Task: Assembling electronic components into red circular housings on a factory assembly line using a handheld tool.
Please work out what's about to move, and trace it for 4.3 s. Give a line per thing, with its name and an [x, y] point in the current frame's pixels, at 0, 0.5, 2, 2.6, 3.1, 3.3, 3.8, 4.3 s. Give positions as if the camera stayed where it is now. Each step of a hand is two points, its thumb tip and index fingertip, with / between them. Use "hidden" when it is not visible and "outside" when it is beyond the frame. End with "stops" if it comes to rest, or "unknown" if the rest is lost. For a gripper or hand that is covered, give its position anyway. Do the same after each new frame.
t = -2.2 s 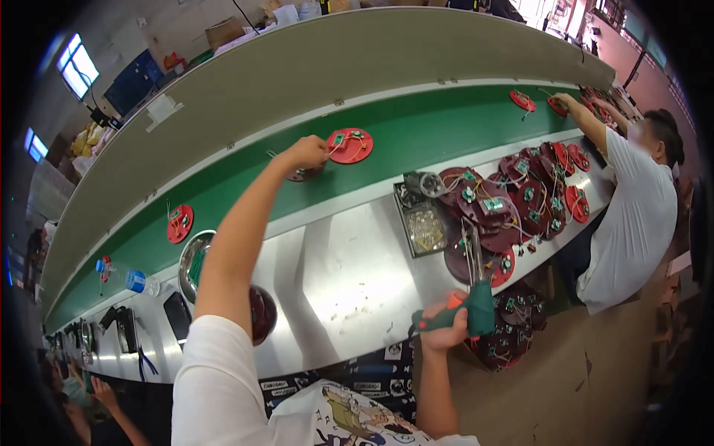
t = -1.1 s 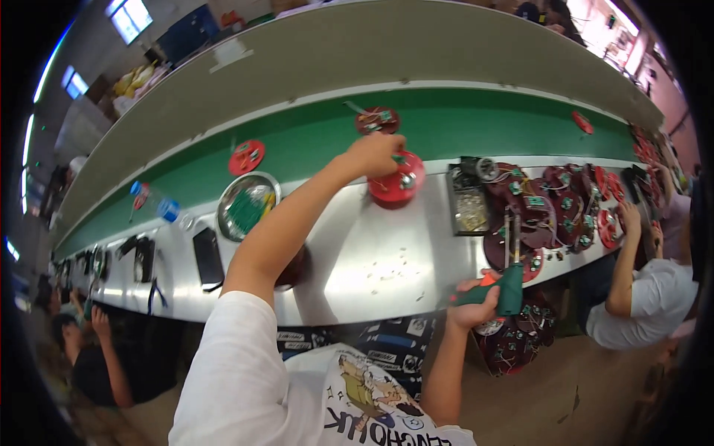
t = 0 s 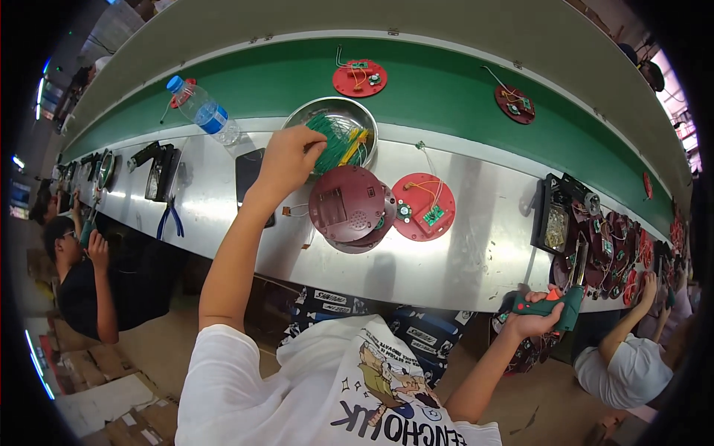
green soldering gun: [568, 307] hidden [503, 323] [503, 324] [516, 324] [515, 322] [511, 323] [506, 321]
left hand: [322, 142]/[322, 138] [329, 144]/[326, 143] [450, 238]/[457, 234] [448, 239]/[456, 235] [448, 239]/[456, 234] [448, 239]/[456, 235] [440, 222]/[456, 205] [449, 241]/[456, 236]

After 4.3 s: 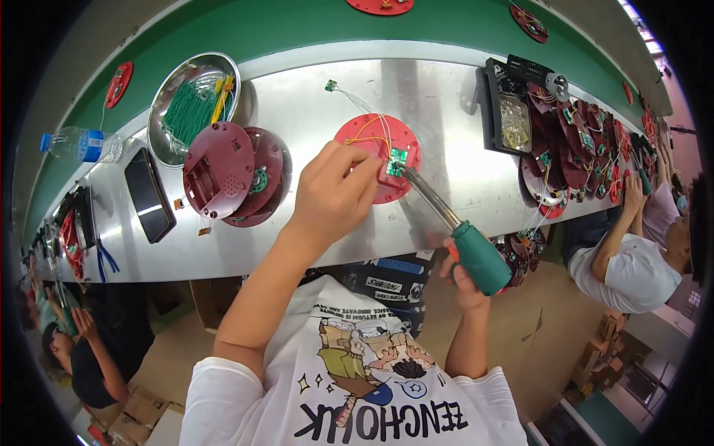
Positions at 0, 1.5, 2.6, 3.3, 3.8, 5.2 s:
green soldering gun: [476, 253] [499, 249] [537, 222] [546, 215] stops
red round housing: [379, 3] [379, 3] [443, 14] [350, 159] stops
left hand: [370, 171]/[376, 163] [374, 173]/[379, 161] [440, 10]/outside [332, 121]/[354, 95] [201, 99]/[201, 100] [185, 81]/[188, 76]
right hand: [455, 267]/[455, 236] [479, 261]/[474, 231] [526, 225]/[514, 202] [537, 214]/[522, 193] stops

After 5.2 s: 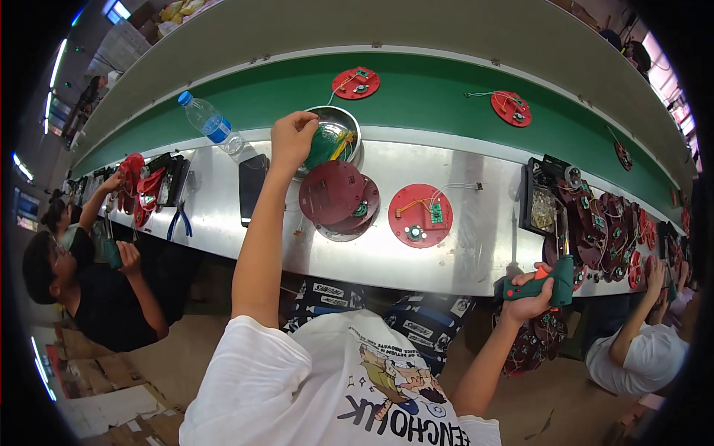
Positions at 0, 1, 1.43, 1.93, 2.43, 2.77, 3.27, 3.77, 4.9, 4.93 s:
green soldering gun: [560, 280] [488, 288] [490, 288] [501, 286] [493, 287] [497, 287] [515, 281] [553, 274] stops
red round housing: [421, 215] [421, 215] [421, 215] [421, 215] [421, 215] [421, 215] [421, 215] [395, 105] [430, 90] [430, 90]
red round housing: [356, 83] [356, 83] [356, 83] [356, 83] [356, 83] [356, 83] [356, 83] [356, 83] [510, 148] [504, 163]
left hand: [313, 120]/[314, 118] [421, 218]/[421, 216] stops
right hand: [554, 278]/[542, 264] [470, 295]/[470, 284] [472, 297]/[471, 290] [480, 298]/[479, 277] [474, 295]/[474, 280] [476, 295]/[476, 279] [498, 292]/[492, 274] [545, 273]/[535, 261] stops

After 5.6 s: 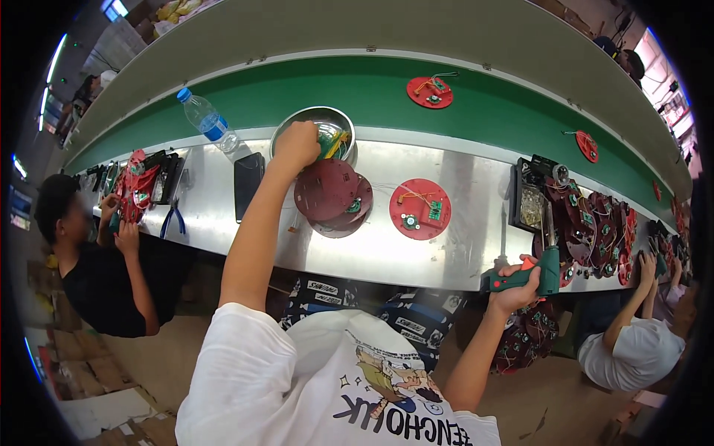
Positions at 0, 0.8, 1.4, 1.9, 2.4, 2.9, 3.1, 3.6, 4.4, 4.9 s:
green soldering gun: [547, 271] [541, 263] [542, 265] [487, 281] [484, 282] [488, 280] [492, 283] [490, 283] [488, 285] [511, 278]
left hand: [311, 140]/[312, 139] [320, 124]/[322, 119] [317, 126]/[318, 120] [416, 214]/[418, 210] stops
right hand: [540, 268]/[529, 257] [534, 266]/[522, 255] [533, 267]/[520, 256] [468, 288]/[475, 269] [466, 291]/[468, 275] [470, 290]/[471, 272] [475, 292]/[473, 273] [471, 292]/[470, 274] [468, 293]/[468, 281] [491, 287]/[486, 273]

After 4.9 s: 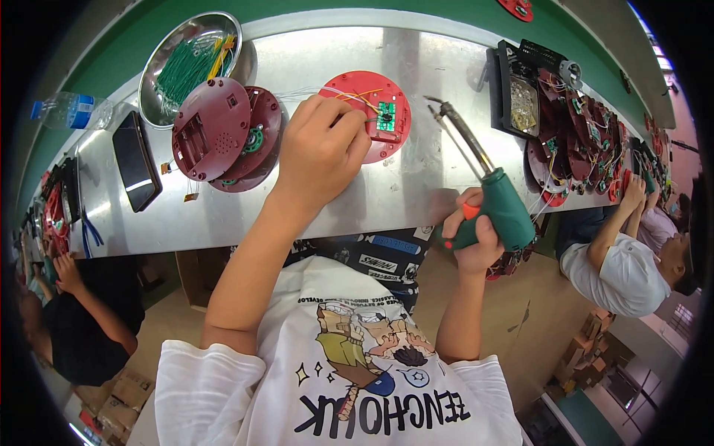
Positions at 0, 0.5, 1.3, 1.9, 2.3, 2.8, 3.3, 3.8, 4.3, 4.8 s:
green soldering gun: [504, 207] [529, 187] [539, 189] stops
red round housing: [365, 116] [371, 115] [536, 21] stops
maroon round housing: [211, 129] [211, 129] [208, 129] [360, 141] [371, 149] [348, 167] [353, 170] [341, 165] [342, 145] [342, 145]
left hand: [357, 127]/[359, 123] [357, 132]/[366, 106] [234, 158]/[210, 127] [355, 121]/[343, 105] [385, 167]/[368, 136] [370, 148]/[343, 168] [365, 181]/[363, 168] [388, 199]/[386, 178] [380, 168]/[372, 121] [206, 62]/[204, 61]
right hand: [479, 221]/[468, 197] [518, 192]/[496, 176] [530, 189]/[511, 175] [526, 186]/[508, 175] stops

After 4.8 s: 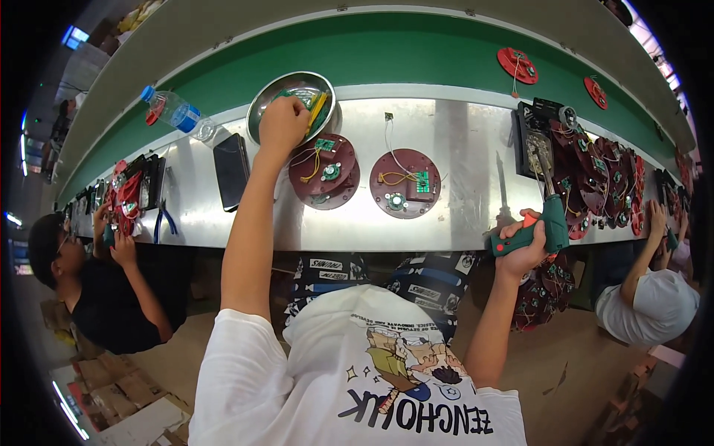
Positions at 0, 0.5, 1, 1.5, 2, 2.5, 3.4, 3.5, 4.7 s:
green soldering gun: [553, 223] [550, 227] [485, 264] [486, 263] [501, 262] [494, 266] [491, 259] [493, 259] [551, 285]
left hand: [304, 111]/[301, 109] [320, 105]/[322, 100] [403, 191]/[404, 186] [404, 192]/[405, 186] [403, 190]/[404, 184] [404, 190]/[412, 180] [407, 191]/[410, 186] [407, 191]/[410, 186] [355, 152]/[339, 147]
right hand: [543, 224]/[529, 214] [537, 231]/[523, 220] [465, 272]/[469, 257] [465, 274]/[467, 257] [480, 270]/[479, 252] [473, 276]/[472, 251] [472, 271]/[471, 252] [473, 270]/[473, 251] [538, 287]/[530, 265]

